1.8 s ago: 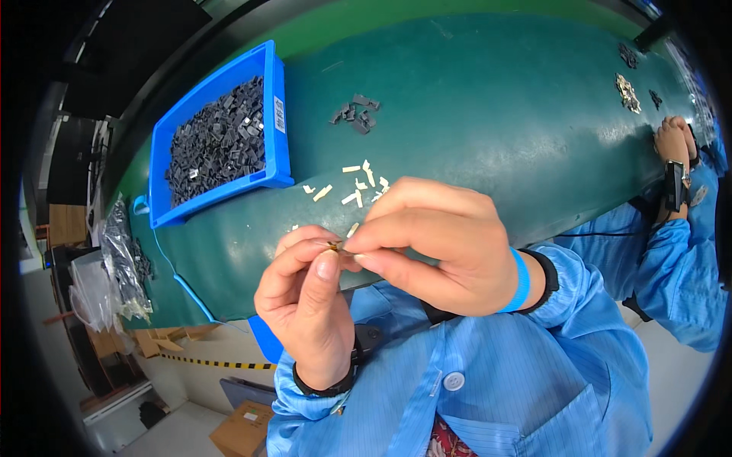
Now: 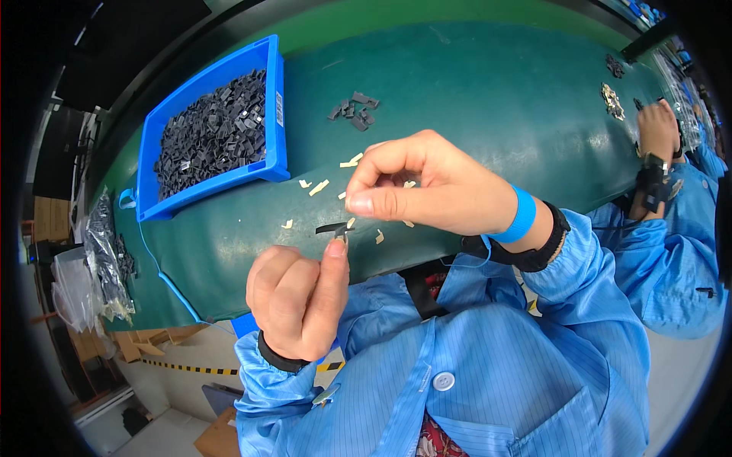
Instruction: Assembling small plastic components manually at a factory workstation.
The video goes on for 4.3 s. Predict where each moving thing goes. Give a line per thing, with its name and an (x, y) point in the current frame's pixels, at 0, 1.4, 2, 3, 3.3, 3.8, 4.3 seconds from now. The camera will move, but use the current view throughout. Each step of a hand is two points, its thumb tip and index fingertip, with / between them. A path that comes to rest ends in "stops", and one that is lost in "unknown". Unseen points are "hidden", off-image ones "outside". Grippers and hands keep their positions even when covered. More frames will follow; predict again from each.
small black adhesive strip: (332, 228) (346, 110) (356, 198) (360, 204) stops
small black plastic piece: hidden (398, 98) (390, 230) (361, 218) stops
left hand: (327, 250)/(336, 242) (346, 123)/(339, 96) (366, 238)/(370, 198) (359, 239)/(344, 208) (363, 234)/(348, 206) (366, 241)/(353, 211) (359, 242)/(348, 215)
right hand: (357, 205)/(359, 210) (413, 133)/(414, 88) (393, 240)/(393, 186) (384, 212)/(383, 209) (384, 212)/(389, 207) (383, 219)/(389, 210) (379, 218)/(389, 207)

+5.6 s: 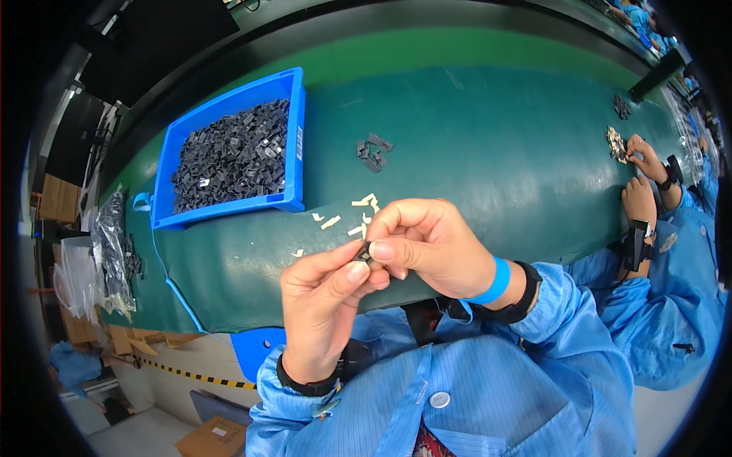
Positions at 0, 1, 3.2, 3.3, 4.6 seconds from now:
left hand: (355, 272)/(357, 240) (168, 269)/(140, 240) unknown
right hand: (379, 248)/(374, 251) (500, 220)/(511, 210) unknown

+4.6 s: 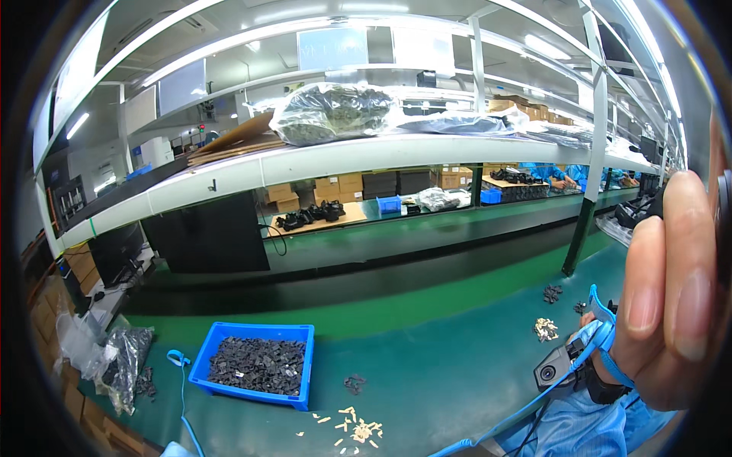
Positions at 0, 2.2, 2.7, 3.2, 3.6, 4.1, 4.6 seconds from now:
handful of cream-backed black stickers: hidden hidden hidden (548, 328) (553, 330) (563, 321) (559, 322)

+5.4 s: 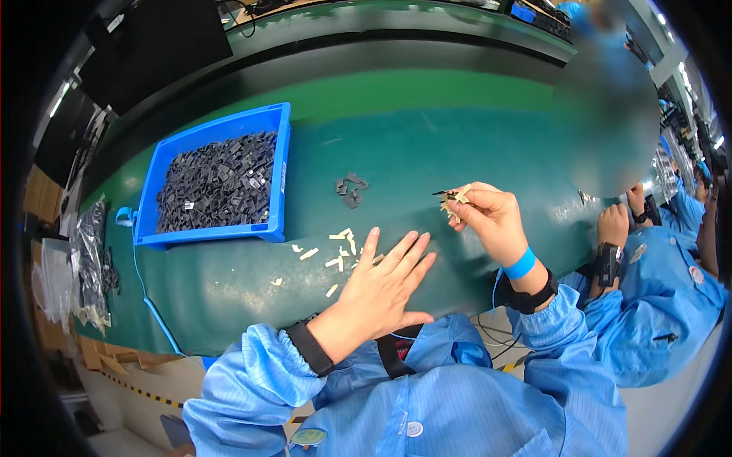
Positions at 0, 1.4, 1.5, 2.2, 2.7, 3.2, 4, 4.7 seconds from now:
handful of cream-backed black stickers: (453, 202) (437, 229) (441, 223) stops
pile of cream backing paper scraps: (347, 254) (309, 253) (306, 250) (303, 249) (312, 257) stops
small cream-backed black sticker: hidden hidden hidden hidden (446, 228) (430, 259) (412, 279) (403, 293)
left hand: (430, 318)/(430, 253) (382, 319)/(360, 255) (368, 301)/(356, 251) (363, 314)/(344, 261) (363, 283)/(364, 265) (431, 276)/(434, 257) (402, 293)/(404, 275) (392, 298)/(396, 288)
right hand: (455, 205)/(447, 204) (451, 246)/(445, 228) (456, 240)/(452, 229) (447, 234)/(445, 224) (453, 225)/(452, 218) (441, 266)/(440, 247) (425, 277)/(426, 268) (412, 283)/(415, 275)

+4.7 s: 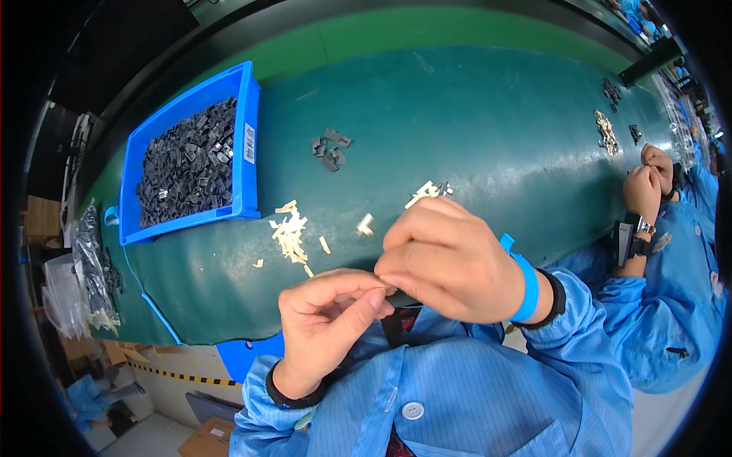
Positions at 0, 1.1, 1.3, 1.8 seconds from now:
small cream-backed black sticker: (388, 289) (335, 283) (347, 273) hidden
left hand: (376, 294)/(381, 280) (330, 290)/(332, 280) (340, 285)/(343, 276) (369, 267)/(395, 233)
right hand: (398, 278)/(401, 269) (375, 218)/(373, 214) (378, 216)/(383, 209) (384, 265)/(397, 247)

